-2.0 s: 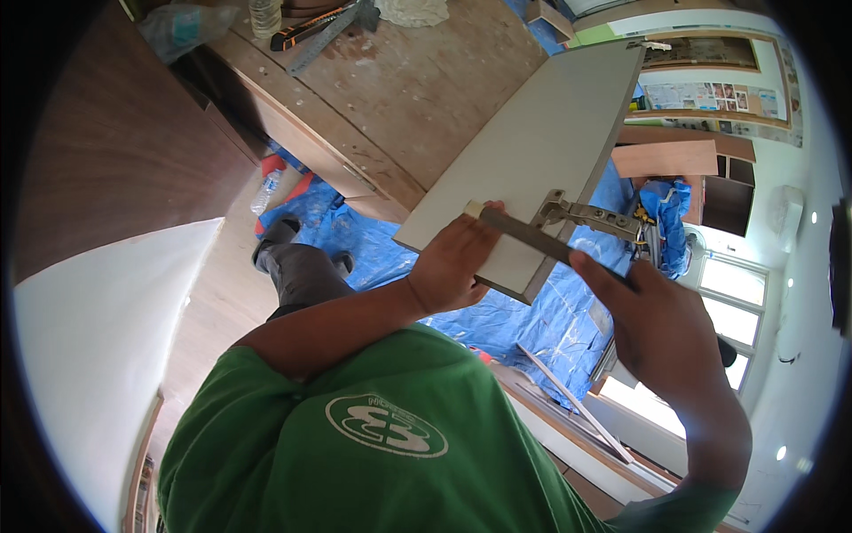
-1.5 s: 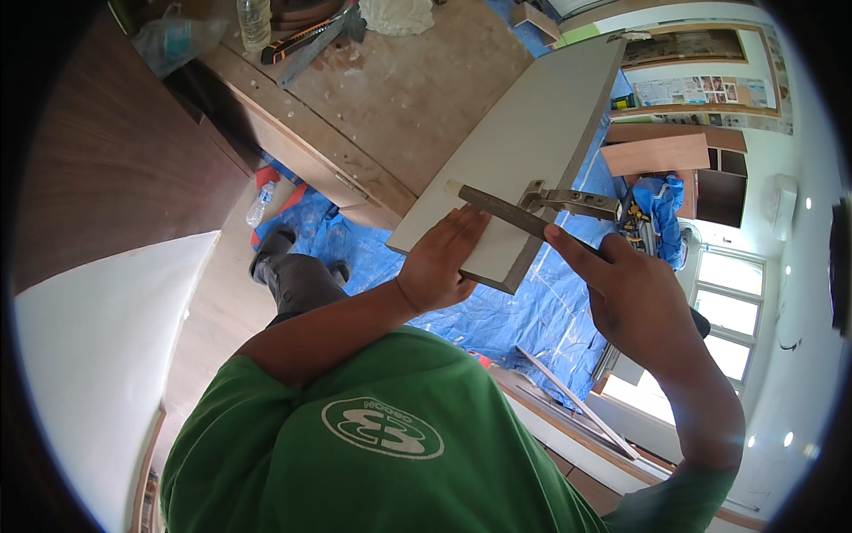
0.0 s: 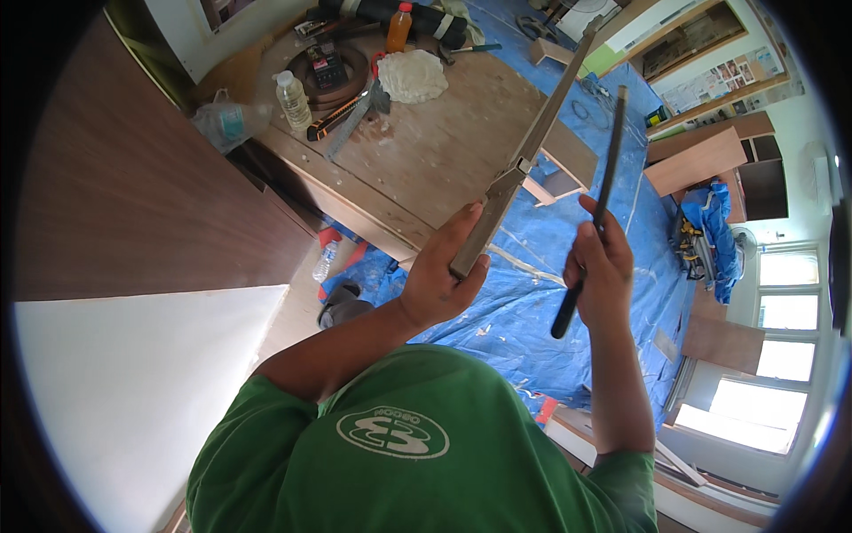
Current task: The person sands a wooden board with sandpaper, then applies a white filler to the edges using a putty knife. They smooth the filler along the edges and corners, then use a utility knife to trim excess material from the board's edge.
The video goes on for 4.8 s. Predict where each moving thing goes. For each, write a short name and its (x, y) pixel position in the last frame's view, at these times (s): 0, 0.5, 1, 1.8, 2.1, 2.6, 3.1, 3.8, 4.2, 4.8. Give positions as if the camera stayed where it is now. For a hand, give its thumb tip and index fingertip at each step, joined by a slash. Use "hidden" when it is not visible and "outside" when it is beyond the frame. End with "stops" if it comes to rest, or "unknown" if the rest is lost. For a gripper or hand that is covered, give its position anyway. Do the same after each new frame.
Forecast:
gray cabinet door with metal hinges: (528, 149) (554, 155) (557, 158) (568, 161) (564, 160) (572, 167) (573, 168) (571, 165) (549, 160) (552, 145)
flat metal file with black handle: (602, 208) (569, 164) (580, 175) (577, 179) (577, 181) (573, 186) (575, 189) (572, 185) (576, 177) (581, 173)
left hand: (482, 260)/(474, 206) (497, 277)/(516, 217) (452, 328)/(461, 282) (523, 272)/(505, 242) (531, 234)/(500, 221) (477, 308)/(512, 285) (499, 292)/(516, 284) (486, 304)/(507, 295) (474, 275)/(471, 248) (536, 274)/(571, 201)
right hand: (582, 222)/(578, 201) (539, 156)/(544, 155) (552, 164)/(552, 157) (546, 162)/(545, 162) (548, 163)/(549, 160) (546, 162)/(548, 153) (549, 164)/(550, 154) (548, 161)/(549, 154) (549, 168)/(560, 164) (556, 173)/(566, 170)

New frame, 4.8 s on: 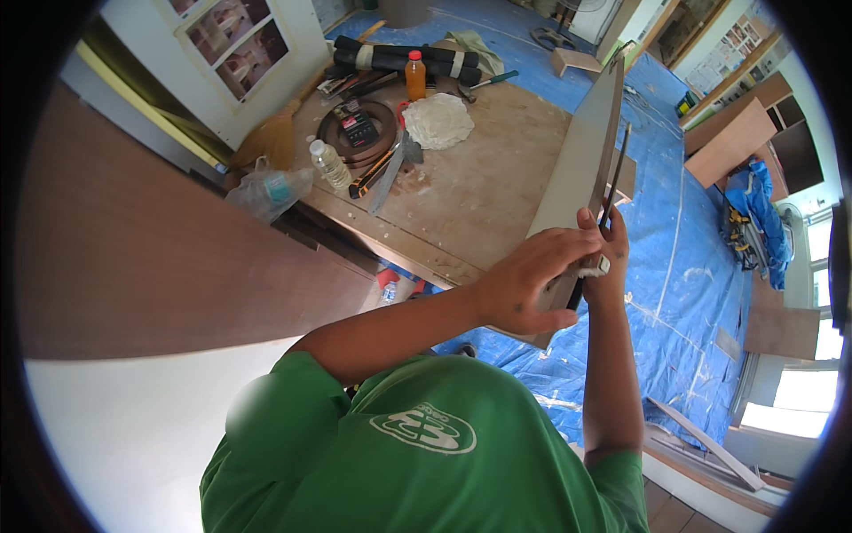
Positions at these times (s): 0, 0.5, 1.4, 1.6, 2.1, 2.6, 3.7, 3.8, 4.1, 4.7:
gray cabinet door with metal hinges: (576, 184) (574, 180) (565, 154) (572, 157) (565, 151) (564, 148) (585, 192) (582, 194) (586, 192) (582, 202)
flat metal file with black handle: (608, 207) (712, 188) (474, 180) stops
orange and black utility knife: (374, 172) (374, 172) (374, 172) (374, 172) (384, 162) (379, 149) (641, 407) (634, 414) (601, 447) (578, 379)
left hand: (570, 315)/(595, 244) (589, 312)/(588, 295) (615, 230)/(599, 248) (619, 243)/(609, 265) (604, 249)/(596, 270) (594, 279)/(592, 294) (573, 302)/(574, 283) (573, 300)/(573, 282) (576, 292)/(572, 278) (557, 327)/(596, 229)
right hand: (585, 211)/(598, 201) (696, 191)/(705, 171) (472, 183)/(483, 159) (416, 180)/(417, 178) (376, 207)/(362, 194) (382, 193)/(372, 184) (601, 451)/(631, 403) (594, 456)/(623, 412) (573, 482)/(574, 449) (557, 375)/(555, 370)

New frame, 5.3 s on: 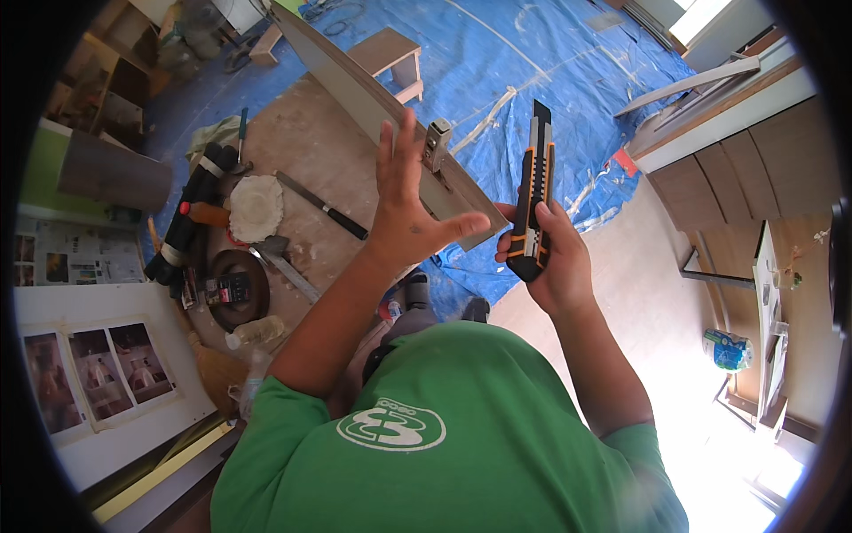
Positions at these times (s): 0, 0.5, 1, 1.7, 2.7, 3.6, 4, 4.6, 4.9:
orange and black utility knife: (535, 193) (564, 233) (560, 249) (577, 266) (561, 246) (576, 250) (576, 244) (579, 249) (578, 256)
left hand: (482, 224)/(413, 121) (477, 185)/(448, 142) (478, 185)/(447, 146) (479, 198)/(441, 135) (485, 208)/(441, 132) (484, 226)/(453, 133) stops
right hand: (543, 204)/(521, 197) (565, 257)/(552, 232) (562, 282)/(545, 241) (576, 263)/(567, 242) (562, 205)/(544, 220) (520, 208)/(522, 225) (518, 208)/(519, 225) stops

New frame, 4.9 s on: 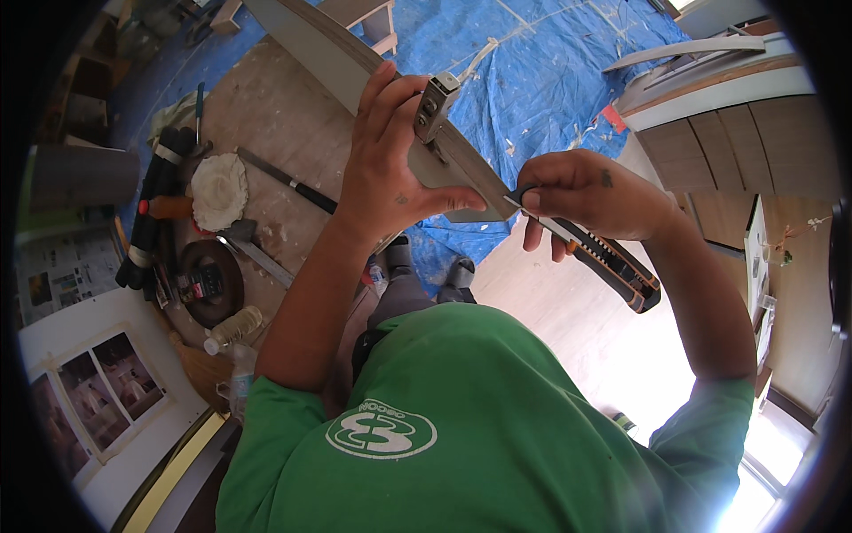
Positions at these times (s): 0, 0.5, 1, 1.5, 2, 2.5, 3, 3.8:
orange and black utility knife: (592, 249) (591, 261) (590, 271) (580, 277) (567, 281) (559, 286) (554, 292) (581, 288)
right hand: (521, 198)/(519, 211) (534, 196)/(520, 212) (532, 200)/(523, 214) (529, 203)/(522, 219) (526, 204)/(518, 223) (526, 203)/(516, 225) (523, 203)/(513, 223) (547, 202)/(539, 222)

